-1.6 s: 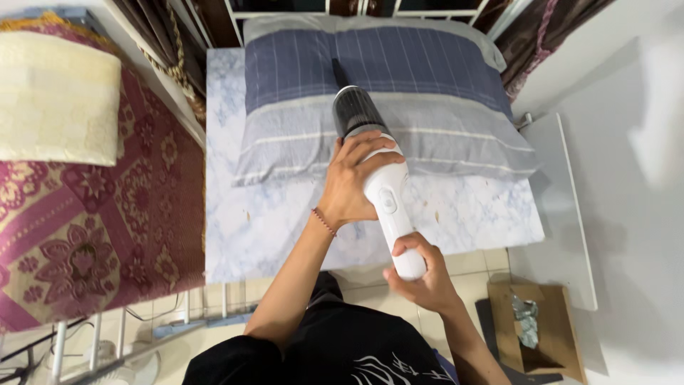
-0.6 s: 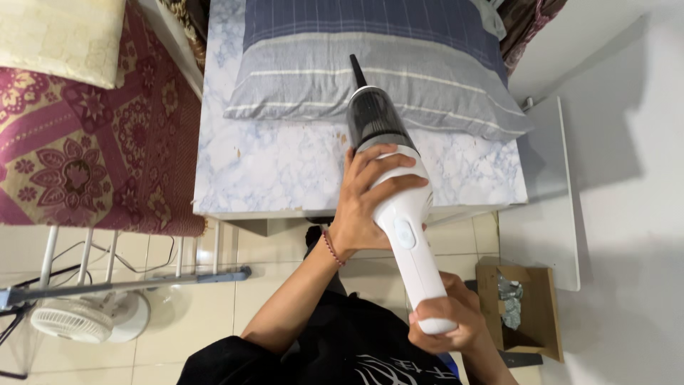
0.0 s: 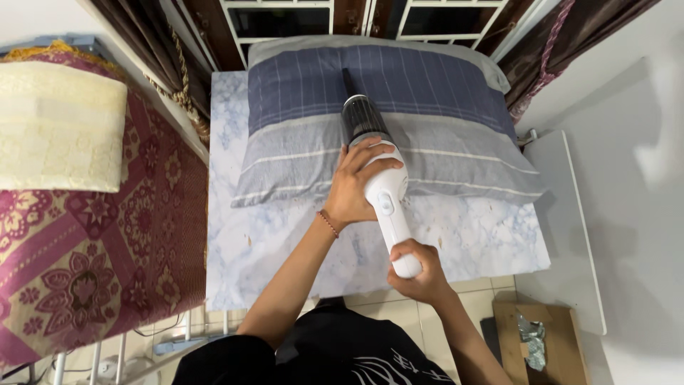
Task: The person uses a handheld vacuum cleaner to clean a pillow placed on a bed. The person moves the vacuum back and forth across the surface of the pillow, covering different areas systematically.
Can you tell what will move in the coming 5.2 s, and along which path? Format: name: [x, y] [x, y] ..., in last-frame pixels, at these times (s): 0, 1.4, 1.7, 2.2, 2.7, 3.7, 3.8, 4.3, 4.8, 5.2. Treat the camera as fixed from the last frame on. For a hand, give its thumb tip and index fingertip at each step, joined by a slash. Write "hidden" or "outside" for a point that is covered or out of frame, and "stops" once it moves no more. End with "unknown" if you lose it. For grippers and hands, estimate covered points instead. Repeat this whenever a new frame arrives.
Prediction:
white handheld vacuum cleaner: [379, 171] [446, 368] [466, 376] [420, 215] [391, 145] [468, 374] outside [464, 273] [416, 135] [433, 153]
left hand: [399, 205]/[398, 170] outside/[478, 382] outside [443, 256]/[445, 226] [411, 179]/[410, 144] outside/[503, 380] outside [505, 311]/[502, 286] [430, 168]/[436, 135] [443, 185]/[453, 153]
right hand: [390, 269]/[395, 258] outside outside [436, 320]/[444, 315] [397, 228]/[402, 216] outside outside outside [412, 224]/[436, 188] [431, 239]/[455, 217]

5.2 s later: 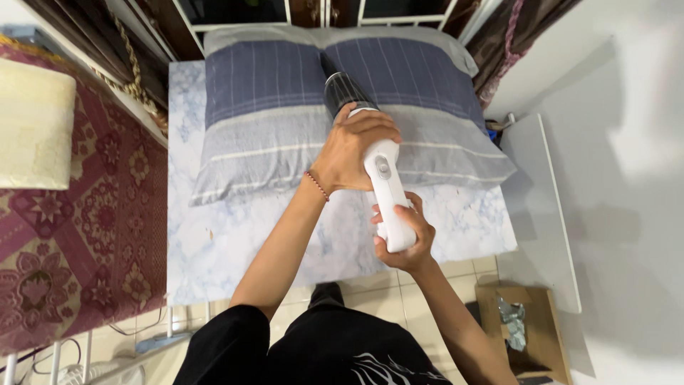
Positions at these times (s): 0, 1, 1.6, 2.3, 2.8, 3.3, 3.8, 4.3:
white handheld vacuum cleaner: [375, 144] [441, 322] [374, 137] [398, 181] [431, 308] [404, 261] [363, 146] [355, 144]
left hand: [388, 177]/[395, 143] [463, 355]/[477, 323] [386, 168]/[392, 128] [410, 217]/[419, 176] [456, 357]/[460, 311] [425, 299]/[427, 256] [377, 175]/[379, 135] [371, 173]/[370, 133]
right hand: [380, 233]/[397, 210] outside [379, 217]/[387, 207] [405, 266]/[415, 258] outside [416, 360]/[423, 357] [367, 234]/[372, 220] [359, 232]/[360, 214]

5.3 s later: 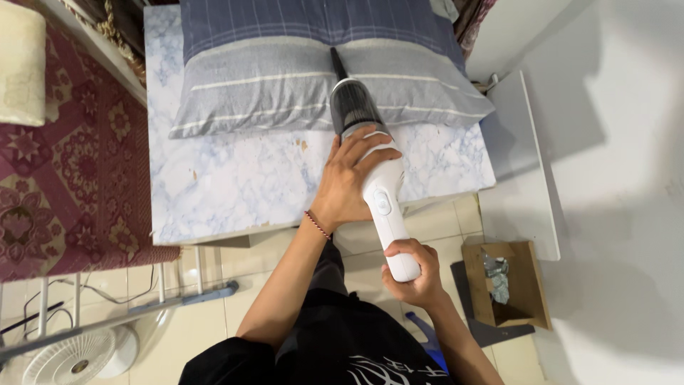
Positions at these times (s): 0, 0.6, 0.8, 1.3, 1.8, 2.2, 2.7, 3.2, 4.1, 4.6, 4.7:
white handheld vacuum cleaner: [375, 167] [346, 45] [342, 29] [365, 66] [409, 155] [404, 138] [371, 36] [381, 43] [447, 150] [405, 73] [395, 56]
left hand: [394, 202]/[395, 157] [361, 70]/[361, 27] [356, 56]/[355, 15] [382, 95]/[382, 51] [430, 190]/[433, 146] [422, 169]/[425, 125] [386, 62]/[388, 16] [396, 72]/[399, 28] [470, 184]/[473, 141] [420, 103]/[424, 59] [408, 87]/[414, 42]
right hand: [386, 265]/[391, 255] [357, 134]/[358, 117] [350, 116]/[351, 97] [375, 157]/[376, 139] [421, 256]/[426, 243] [417, 230]/[422, 216] [381, 121]/[384, 102] [390, 130]/[394, 112] [461, 243]/[468, 230] [413, 161]/[418, 145] [403, 143]/[409, 126]

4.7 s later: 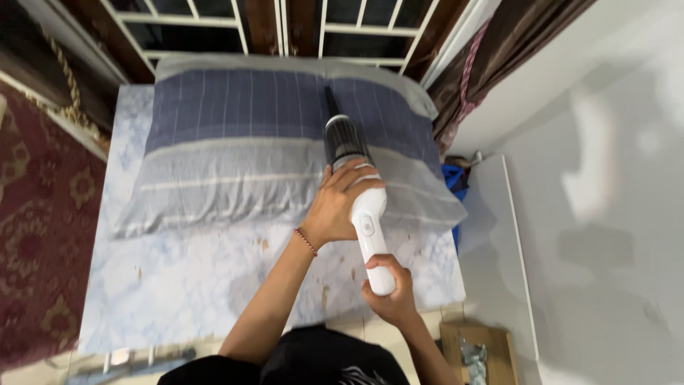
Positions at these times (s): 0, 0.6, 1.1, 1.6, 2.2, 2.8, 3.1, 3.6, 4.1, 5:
white handheld vacuum cleaner: [361, 192] [374, 199] [429, 309] [434, 289] [401, 179] [417, 216] [446, 279] [466, 284] [433, 189] [459, 244]
left hand: [373, 226]/[380, 186] [386, 232]/[392, 193] [451, 351]/[458, 314] [454, 331]/[461, 289] [414, 210]/[421, 171] [434, 253]/[441, 212] [469, 322]/[475, 279] [488, 325]/[495, 283] [444, 219]/[454, 180] [476, 281]/[485, 240]
right hand: [366, 281]/[371, 267] [376, 288]/[381, 273] outside outside/[452, 376] [404, 261]/[410, 245] [422, 304]/[427, 289] [452, 376]/[460, 362] [475, 378]/[484, 365] [435, 270]/[442, 255] [462, 335]/[471, 319]

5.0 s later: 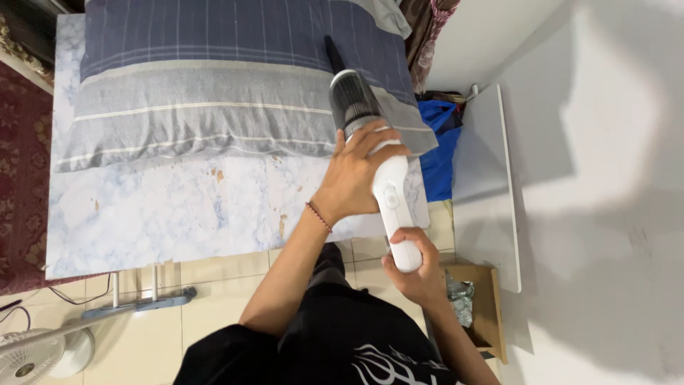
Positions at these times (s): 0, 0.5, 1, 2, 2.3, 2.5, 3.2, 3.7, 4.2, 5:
white handheld vacuum cleaner: [382, 163] [398, 197] [384, 112] [422, 193] [425, 208] [423, 182] [419, 108] [433, 198] [437, 257] [405, 188]
left hand: [397, 200]/[403, 154] [414, 237]/[424, 192] [393, 145]/[405, 102] [428, 231]/[447, 191] [438, 244]/[453, 206] [436, 217]/[448, 181] [431, 139]/[443, 104] [446, 240]/[462, 199] [454, 302]/[469, 261] [416, 221]/[431, 184]
right hand: [386, 257]/[393, 241] [404, 292]/[413, 276] [384, 202]/[391, 184] [418, 285]/[432, 269] [427, 297]/[441, 282] [424, 270]/[437, 256] [417, 195]/[430, 175] [440, 298]/[457, 281] [449, 368]/[469, 349] [401, 283]/[430, 235]

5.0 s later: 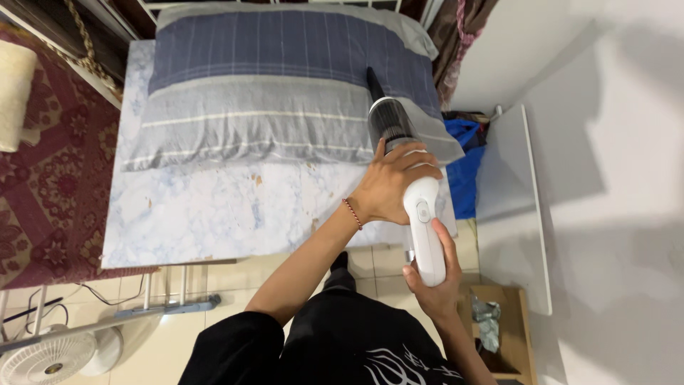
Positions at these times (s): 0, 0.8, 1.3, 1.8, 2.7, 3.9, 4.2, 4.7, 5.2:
white handheld vacuum cleaner: [413, 182] [415, 283] [418, 212] [390, 186] [382, 236] [363, 247] [364, 263] [334, 223] [320, 159]
left hand: [421, 213]/[436, 177] [426, 325]/[441, 288] [421, 257]/[444, 212] [398, 220]/[412, 184] [395, 269]/[405, 235] [368, 285]/[383, 248] [376, 301]/[384, 266] [344, 263]/[354, 226] [334, 198]/[338, 157]
right hand: [406, 269]/[434, 225] [426, 382]/[439, 355] [430, 322]/[444, 311] [387, 274]/[403, 240] [397, 328]/[405, 276] [370, 336]/[373, 300] [378, 363]/[384, 306] [337, 317]/[357, 269] [327, 240]/[353, 203]

